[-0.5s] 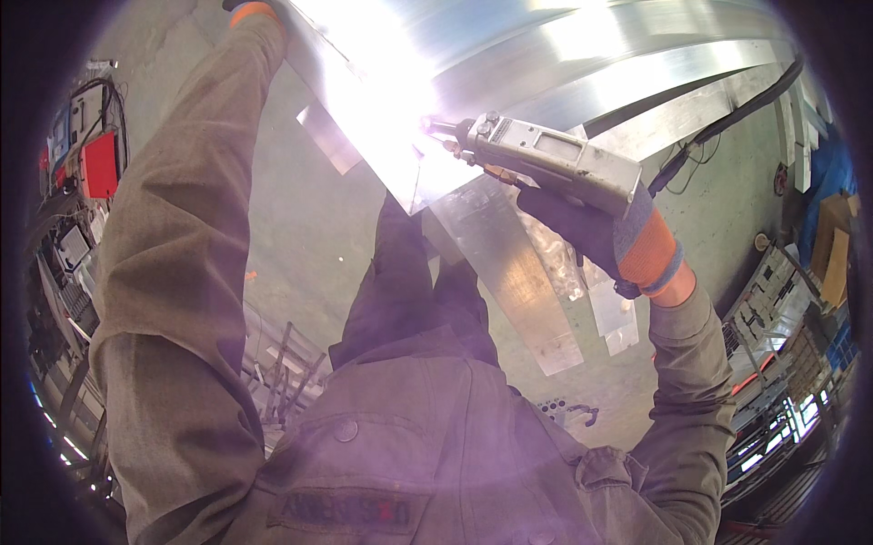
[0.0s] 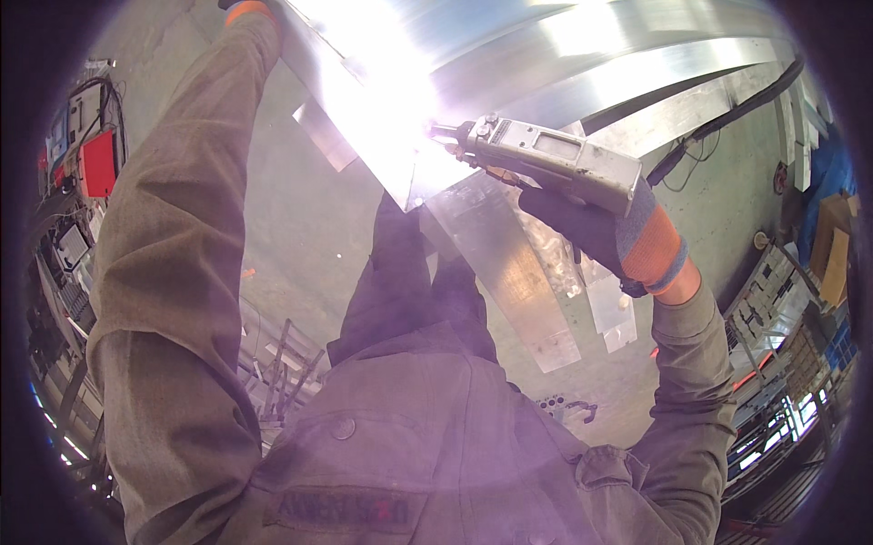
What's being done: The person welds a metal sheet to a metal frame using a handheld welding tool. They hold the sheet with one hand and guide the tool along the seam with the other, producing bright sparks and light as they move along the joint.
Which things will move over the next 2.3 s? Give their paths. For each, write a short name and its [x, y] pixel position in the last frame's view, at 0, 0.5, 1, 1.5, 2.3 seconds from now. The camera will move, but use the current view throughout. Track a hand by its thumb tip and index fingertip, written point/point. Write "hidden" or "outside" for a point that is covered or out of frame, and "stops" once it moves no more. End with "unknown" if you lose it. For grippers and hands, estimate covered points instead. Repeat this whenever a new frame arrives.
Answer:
silver handheld laser welding gun: [552, 158] [552, 154] [546, 141] [536, 122] [521, 94]
right hand: [533, 207]/[531, 171] [538, 205]/[521, 159] [529, 188]/[497, 140] [519, 180]/[500, 135] [504, 154]/[463, 112]

